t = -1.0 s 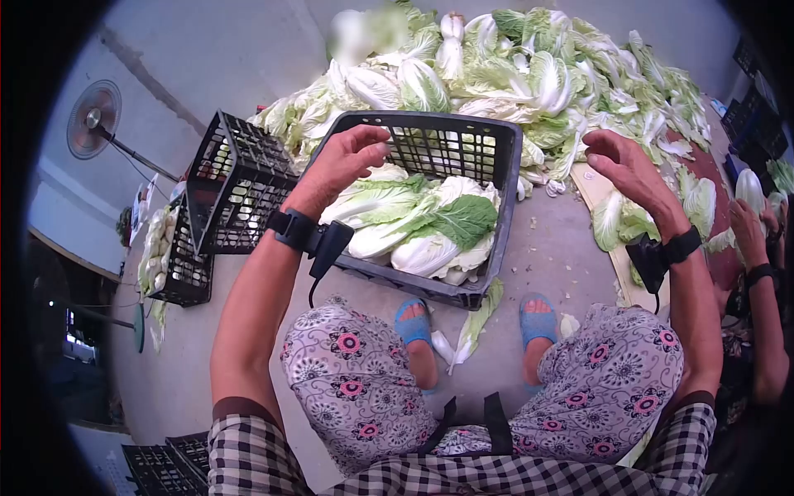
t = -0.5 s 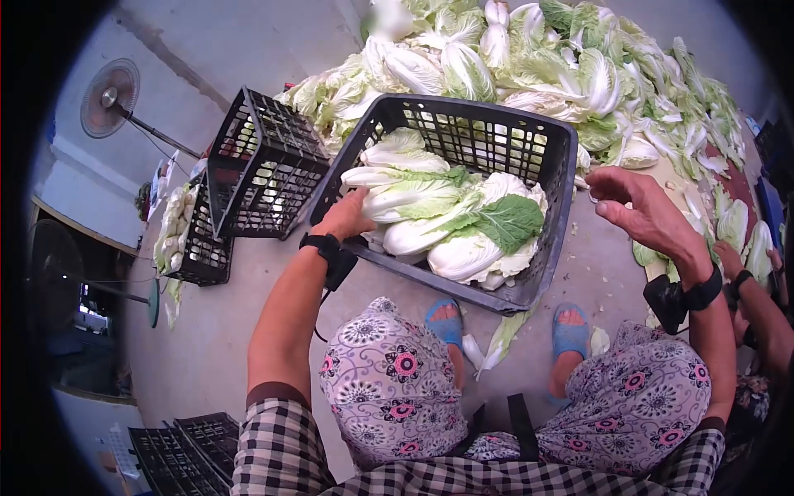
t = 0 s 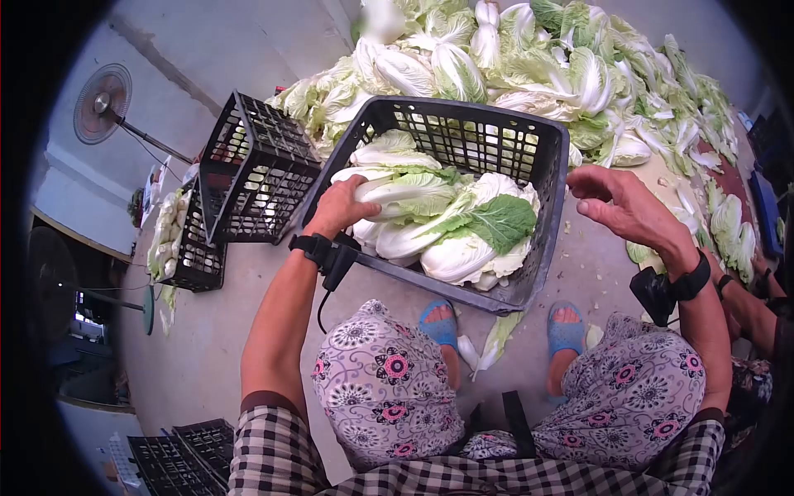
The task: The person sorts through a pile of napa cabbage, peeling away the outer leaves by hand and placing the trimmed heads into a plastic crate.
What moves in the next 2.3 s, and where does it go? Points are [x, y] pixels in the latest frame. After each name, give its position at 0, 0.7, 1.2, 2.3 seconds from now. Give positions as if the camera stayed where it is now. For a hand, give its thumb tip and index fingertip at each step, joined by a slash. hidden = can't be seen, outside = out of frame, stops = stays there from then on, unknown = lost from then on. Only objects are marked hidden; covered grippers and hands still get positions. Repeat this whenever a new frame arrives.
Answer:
napa cabbage head: [407, 195] [584, 165] [559, 190] [556, 227]
left hand: [374, 212]/[365, 183] [553, 169]/[534, 48] [542, 185]/[522, 95] [582, 217]/[535, 102]
right hand: [584, 209]/[575, 182] [580, 189]/[590, 114] [571, 210]/[580, 115] [583, 204]/[572, 148]

